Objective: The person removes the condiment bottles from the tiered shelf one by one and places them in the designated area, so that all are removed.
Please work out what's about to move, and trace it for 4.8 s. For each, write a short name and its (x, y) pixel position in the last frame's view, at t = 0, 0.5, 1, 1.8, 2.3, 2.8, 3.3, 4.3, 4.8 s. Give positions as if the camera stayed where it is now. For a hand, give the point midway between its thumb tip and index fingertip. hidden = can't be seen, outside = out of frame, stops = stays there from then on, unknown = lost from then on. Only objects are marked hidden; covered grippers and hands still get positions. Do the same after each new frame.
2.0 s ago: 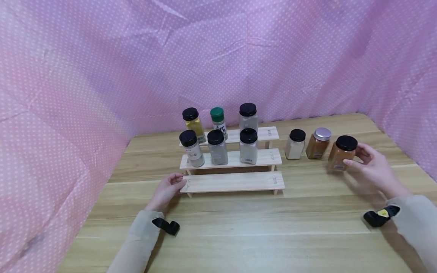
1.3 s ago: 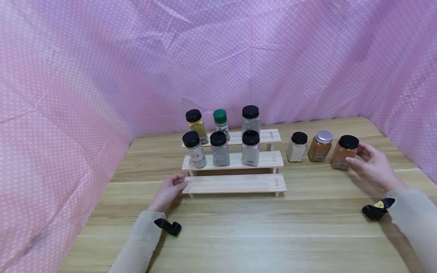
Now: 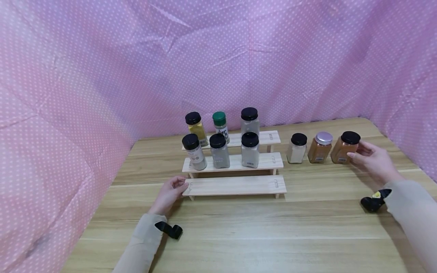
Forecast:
right hand: (353, 147) (354, 149) (354, 150) (358, 143) (333, 145) (294, 146) (270, 145) (249, 147) (250, 146)

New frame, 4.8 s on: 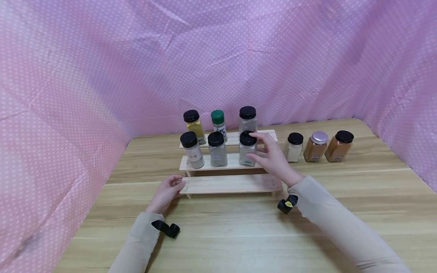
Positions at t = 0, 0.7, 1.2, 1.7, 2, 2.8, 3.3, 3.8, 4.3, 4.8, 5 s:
black-lidded square jar of off-white powder: (247, 149) (249, 151) (255, 154) (272, 165) (286, 168) (302, 170) (300, 172) stops
right hand: (248, 145) (249, 146) (256, 150) (274, 162) (289, 165) (306, 168) (304, 170) (302, 169) (301, 168) (307, 160) (307, 154)

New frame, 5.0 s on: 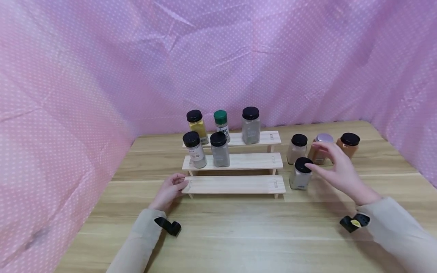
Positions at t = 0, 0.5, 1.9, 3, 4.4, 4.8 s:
right hand: (311, 156) (278, 149) (221, 145) (219, 144) (217, 145) (223, 146)

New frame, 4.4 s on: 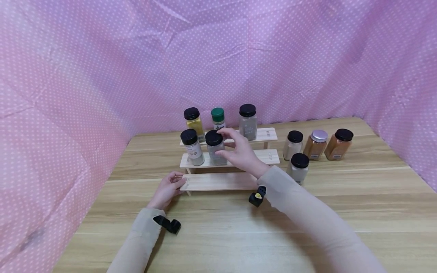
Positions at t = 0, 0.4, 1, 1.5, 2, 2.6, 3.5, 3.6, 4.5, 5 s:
black-lidded square jar of grey powder: (216, 149) (221, 150) (247, 153) (280, 156) (322, 151) (332, 158) (326, 166) stops
right hand: (215, 143) (221, 144) (250, 150) (284, 152) (333, 148) (340, 153) (333, 163) stops

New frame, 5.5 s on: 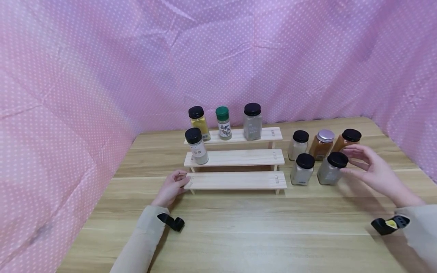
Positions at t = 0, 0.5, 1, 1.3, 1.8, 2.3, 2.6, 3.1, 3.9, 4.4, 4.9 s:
right hand: (345, 160) (340, 154) (318, 151) (294, 147) (258, 147) (236, 146) (222, 144) (207, 141) (191, 144) stops

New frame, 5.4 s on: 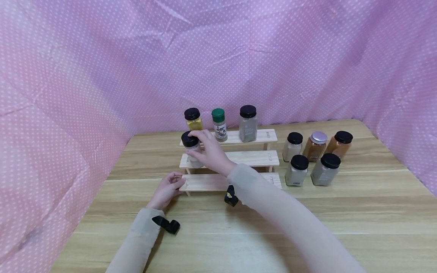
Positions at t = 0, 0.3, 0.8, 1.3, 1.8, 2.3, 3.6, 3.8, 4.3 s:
round black-capped shaker with white label: (193, 149) (195, 148) (203, 151) (222, 158) (248, 167) (268, 176) (371, 149) (368, 155) (360, 164)
right hand: (185, 143) (187, 142) (199, 144) (220, 153) (247, 165) (268, 174) (386, 145) (378, 148) (365, 159)

